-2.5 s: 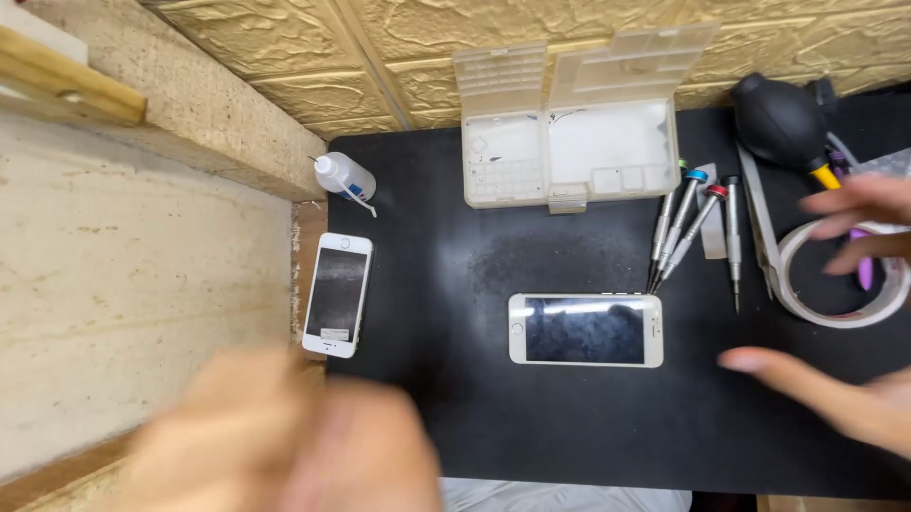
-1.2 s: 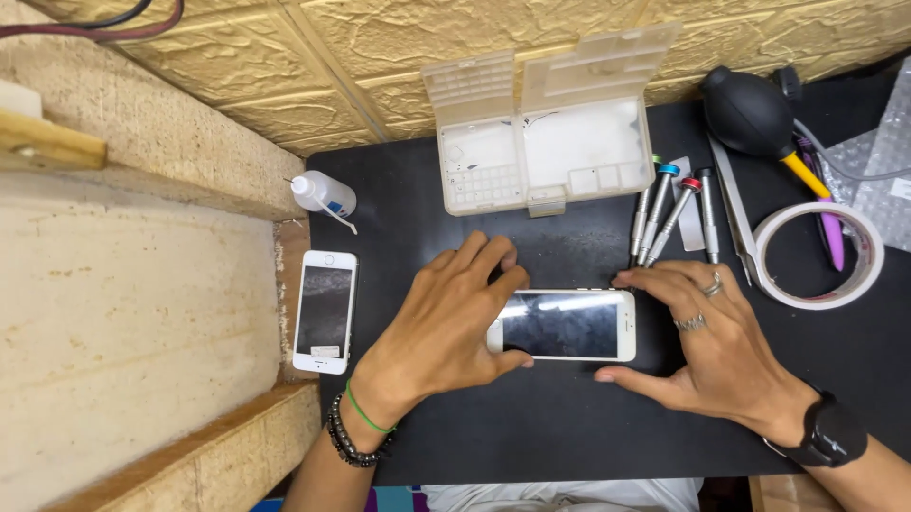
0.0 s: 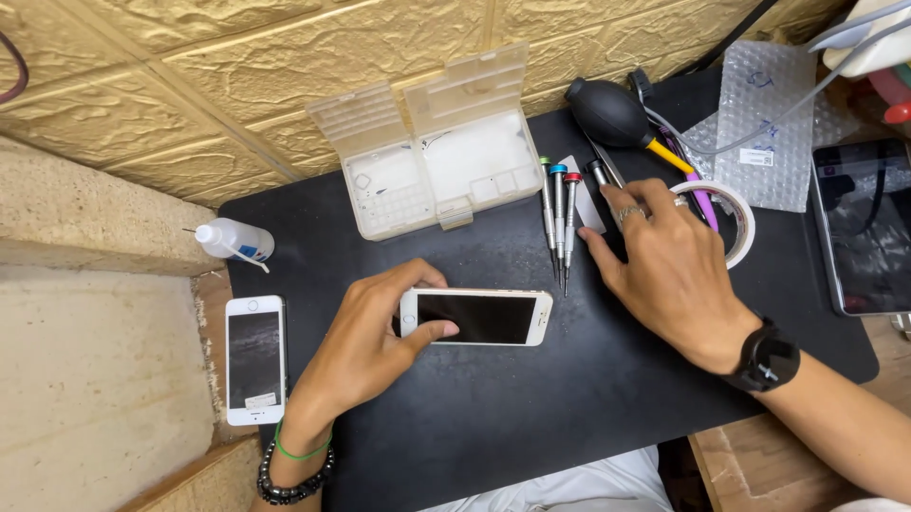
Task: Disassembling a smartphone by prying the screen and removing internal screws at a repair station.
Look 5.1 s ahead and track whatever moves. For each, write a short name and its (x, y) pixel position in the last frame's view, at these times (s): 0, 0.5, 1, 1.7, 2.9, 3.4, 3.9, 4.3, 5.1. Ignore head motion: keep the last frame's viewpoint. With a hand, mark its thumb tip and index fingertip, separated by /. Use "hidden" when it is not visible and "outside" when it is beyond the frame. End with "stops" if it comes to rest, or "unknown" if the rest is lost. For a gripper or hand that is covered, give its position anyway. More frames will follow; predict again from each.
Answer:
larger white and gold smartphone: (475, 317) (466, 295) (463, 296) (458, 318) stops
left hand: (460, 321)/(440, 304) (452, 295)/(432, 252) (442, 288)/(429, 262) (459, 361)/(446, 293) (460, 356)/(445, 279) (460, 353)/(447, 276) (460, 355)/(452, 277) stops
right hand: (588, 234)/(616, 196) (597, 228)/(642, 239) (583, 207)/(623, 219) (580, 206)/(604, 211) (584, 200)/(620, 233) (581, 206)/(594, 187) (577, 204)/(585, 182) (586, 204)/(628, 222) (591, 216)/(602, 187)

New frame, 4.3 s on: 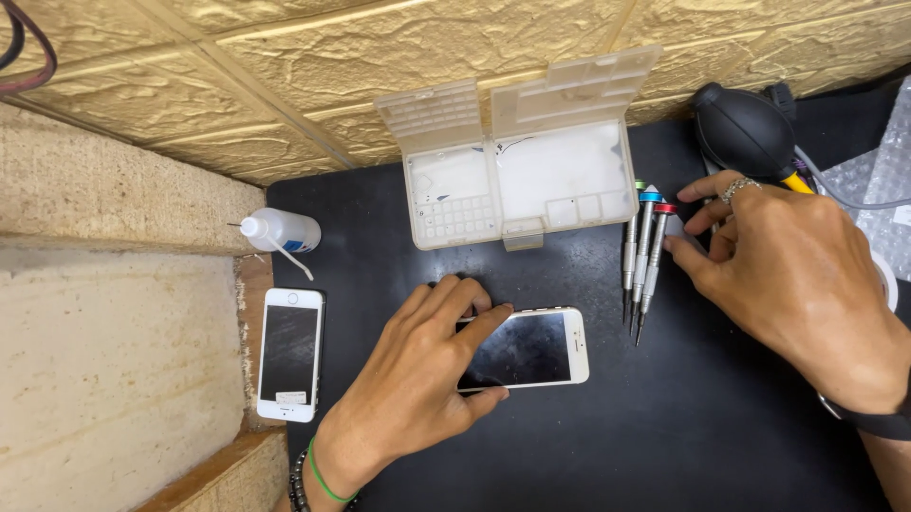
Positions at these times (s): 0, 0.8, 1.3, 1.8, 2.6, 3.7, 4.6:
larger white and gold smartphone: (512, 350) (510, 355) (511, 356) (511, 355) (511, 355) (516, 328) (491, 324)
thin flat metal pry tool: (675, 229) (680, 233) (681, 231) (669, 221) (690, 237) (672, 162) (634, 280)
red-capped precision screwdriver: (652, 267) (652, 267) (652, 267) (648, 271) (644, 287) stops
blue-capped precision screwdriver: (642, 255) (642, 255) (642, 255) (636, 265) (621, 289) stops
left hand: (505, 397)/(510, 311) (504, 399)/(507, 319) (505, 400)/(509, 324) (506, 399)/(510, 323) (506, 396)/(508, 325) (518, 349)/(516, 307) (498, 304)/(473, 261)
right hand: (680, 247)/(733, 281) (683, 260)/(704, 228) (692, 243)/(704, 223) (678, 235)/(722, 264) (676, 248)/(701, 211) (696, 167)/(670, 166) (644, 274)/(638, 275)

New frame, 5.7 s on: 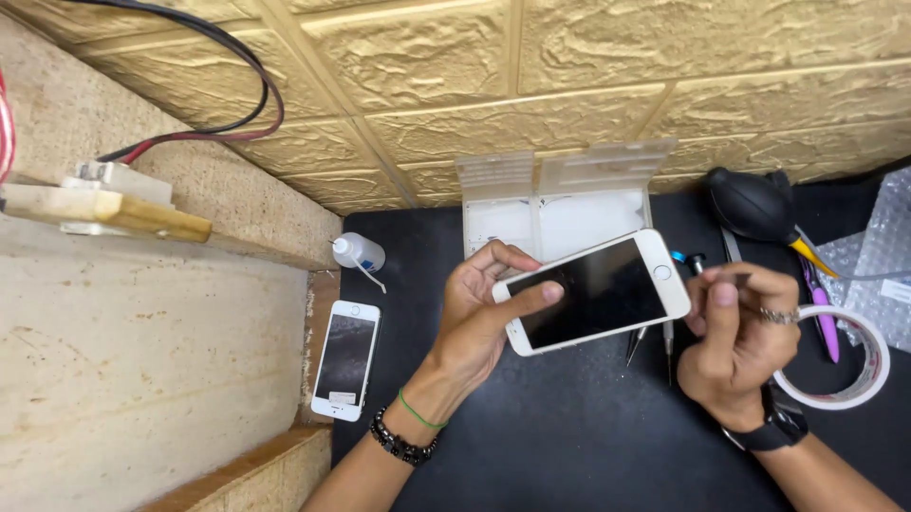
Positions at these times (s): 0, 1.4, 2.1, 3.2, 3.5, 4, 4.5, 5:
larger white and gold smartphone: (591, 293) (553, 320) stops
thin flat metal pry tool: (726, 279) (669, 294) (648, 285) (627, 285) (622, 281) stops
left hand: (558, 291)/(529, 274) (565, 312)/(578, 271) (569, 315)/(585, 286) (561, 295)/(581, 284) (560, 296)/(582, 274) (562, 293)/(577, 278) stops
right hand: (726, 281)/(722, 282) (649, 286)/(645, 291) (625, 288)/(633, 280) (618, 295)/(622, 284) (616, 288)/(620, 280) (609, 283)/(615, 273) (611, 281)/(619, 276) (610, 286)/(618, 280)

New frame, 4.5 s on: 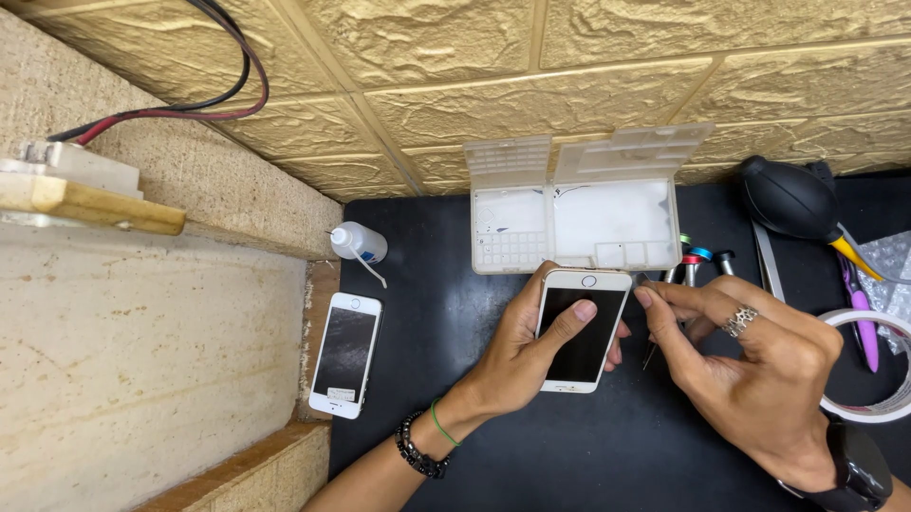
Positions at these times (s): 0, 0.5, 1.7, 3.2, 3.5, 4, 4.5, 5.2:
thin flat metal pry tool: (651, 290) (649, 290) (655, 291) (687, 325) (660, 300) (675, 339) (676, 322) (660, 335)
left hand: (590, 305)/(605, 286) (592, 307)/(607, 291) (591, 309)/(604, 297) (586, 306)/(610, 297) (583, 297)/(612, 284) (581, 298)/(602, 290) (584, 297)/(610, 290) (573, 295)/(602, 280)
right hand: (645, 291)/(655, 285) (644, 296)/(653, 290) (650, 295)/(655, 287) (658, 313)/(640, 294) (646, 299)/(641, 285) (641, 308)/(643, 303) (643, 304)/(634, 310) (635, 311)/(640, 296)

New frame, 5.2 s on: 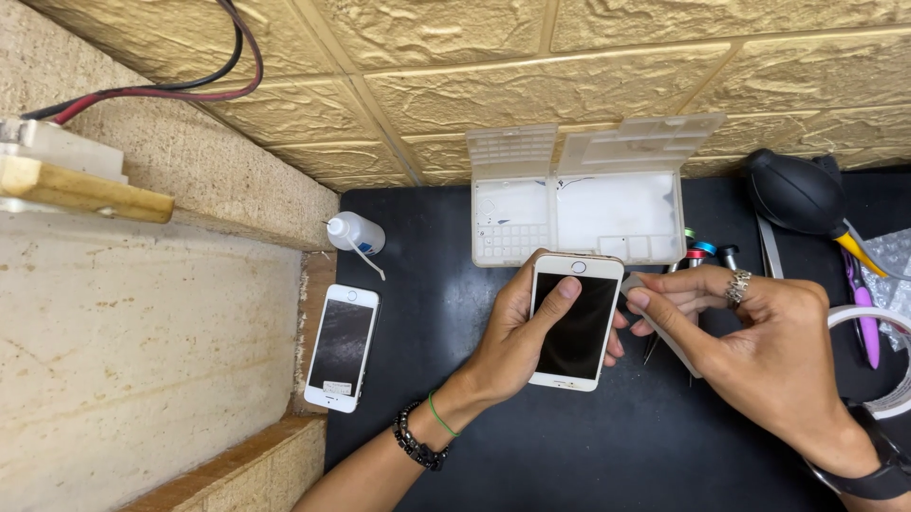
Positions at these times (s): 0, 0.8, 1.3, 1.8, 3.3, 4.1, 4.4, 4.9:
thin flat metal pry tool: (660, 326) (643, 298) (639, 304) (636, 298) (629, 312) (622, 319) (618, 317) (609, 326)
left hand: (574, 284)/(603, 270) (575, 280)/(600, 272) (574, 279)/(599, 271) (571, 274)/(599, 269) (568, 274)/(585, 254) (565, 274)/(584, 259) (559, 269)/(576, 251) (554, 265)/(573, 251)
right hand: (636, 302)/(641, 286) (635, 299)/(637, 292) (634, 305)/(634, 295) (633, 299)/(630, 289) (626, 316)/(625, 316) (620, 329)/(611, 318) (619, 323)/(615, 317) (610, 338)/(603, 335)

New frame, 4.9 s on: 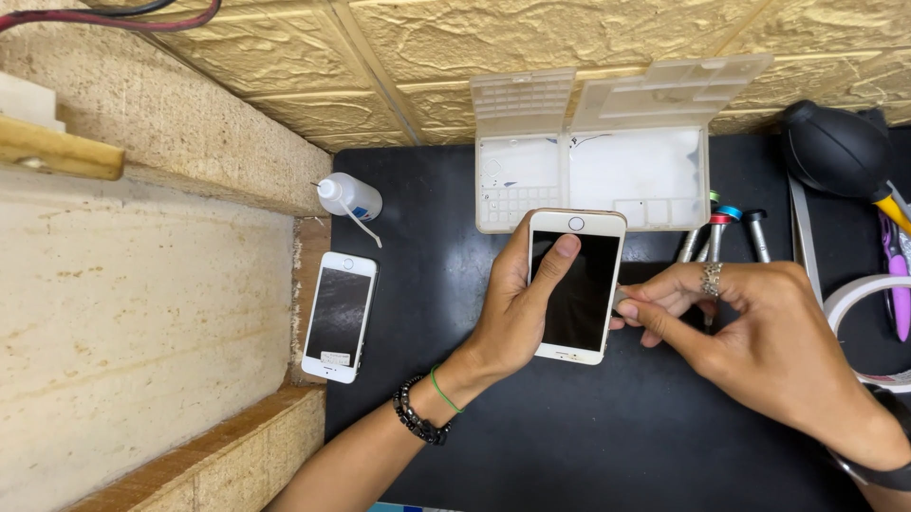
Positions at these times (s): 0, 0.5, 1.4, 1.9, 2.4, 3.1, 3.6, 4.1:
larger white and gold smartphone: (572, 287) (568, 282) (563, 279) (551, 270) (549, 268) (545, 268) stops
thin flat metal pry tool: (625, 302) (623, 298) (617, 312) (612, 324) stops
left hand: (568, 235)/(589, 220) (562, 230)/(580, 212) (556, 231)/(575, 210) (540, 224)/(558, 209) (537, 217)/(554, 208) (526, 222)/(542, 196) stops
right hand: (626, 315)/(618, 310) (627, 306)/(619, 302) (617, 320)/(616, 329) (615, 338)/(613, 339) (610, 331)/(604, 335) (617, 342)/(617, 339) (619, 340)/(616, 335) (617, 332)/(618, 335)

